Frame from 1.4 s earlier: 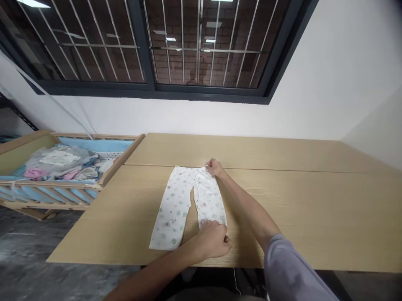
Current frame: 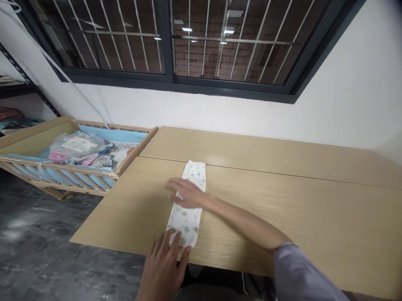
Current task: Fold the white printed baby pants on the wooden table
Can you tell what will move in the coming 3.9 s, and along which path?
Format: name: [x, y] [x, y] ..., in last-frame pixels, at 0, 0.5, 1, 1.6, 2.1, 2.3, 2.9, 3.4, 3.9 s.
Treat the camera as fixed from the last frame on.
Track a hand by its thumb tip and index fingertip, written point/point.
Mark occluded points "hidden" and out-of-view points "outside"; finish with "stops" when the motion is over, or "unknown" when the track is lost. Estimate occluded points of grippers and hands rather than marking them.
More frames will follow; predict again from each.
white printed baby pants: [187, 206] [187, 206] [187, 206] [190, 201] [192, 212] [192, 209] [193, 189] [192, 185] [194, 182]
left hand: [183, 248]/[182, 236] [187, 257]/[189, 240] [188, 259]/[188, 240] [178, 250]/[179, 245] [171, 266]/[179, 272] [179, 257]/[185, 257] [189, 174]/[187, 174] [190, 166]/[188, 164] [203, 218]/[193, 209]
right hand: [169, 198]/[165, 185] [180, 210]/[173, 196] [190, 173]/[186, 164] [189, 262]/[186, 250] [200, 274]/[192, 269] [203, 254]/[194, 247] [202, 174]/[200, 167] [201, 167]/[198, 165] [183, 212]/[170, 200]

